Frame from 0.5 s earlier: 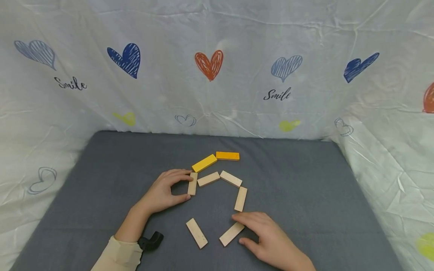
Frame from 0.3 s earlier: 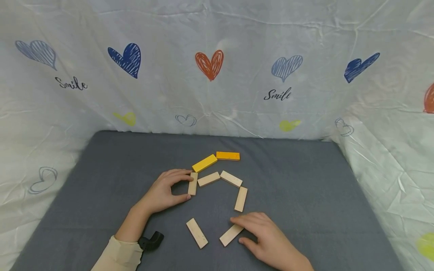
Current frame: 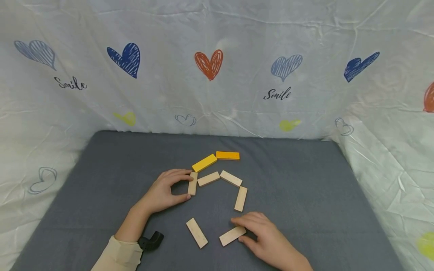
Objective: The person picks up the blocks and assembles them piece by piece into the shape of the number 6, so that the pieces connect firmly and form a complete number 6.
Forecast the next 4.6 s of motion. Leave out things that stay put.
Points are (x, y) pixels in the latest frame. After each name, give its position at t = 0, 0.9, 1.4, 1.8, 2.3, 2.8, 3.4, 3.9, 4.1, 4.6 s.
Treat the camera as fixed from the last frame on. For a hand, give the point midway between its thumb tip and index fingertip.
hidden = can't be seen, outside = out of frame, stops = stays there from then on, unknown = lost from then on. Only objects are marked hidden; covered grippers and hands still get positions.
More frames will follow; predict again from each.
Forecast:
plain wooden block: (233, 235) (232, 233) (231, 224) (225, 218) (223, 213) (223, 213) (223, 213) (222, 213) (222, 213) hidden
right hand: (233, 231) (229, 231) (228, 223) (222, 216) (220, 212) (220, 213) (219, 213) (212, 215) (207, 217) (194, 228)

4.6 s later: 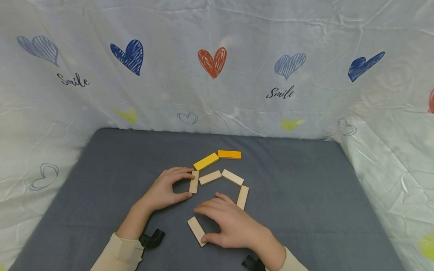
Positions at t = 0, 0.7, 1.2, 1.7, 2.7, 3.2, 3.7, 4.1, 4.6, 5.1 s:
plain wooden block: (197, 231) (198, 232) (198, 232) (198, 231) (197, 229) (197, 217) (198, 206) stops
right hand: (195, 227) (192, 234) (192, 234) (192, 234) (191, 228) (192, 215) (192, 205) stops

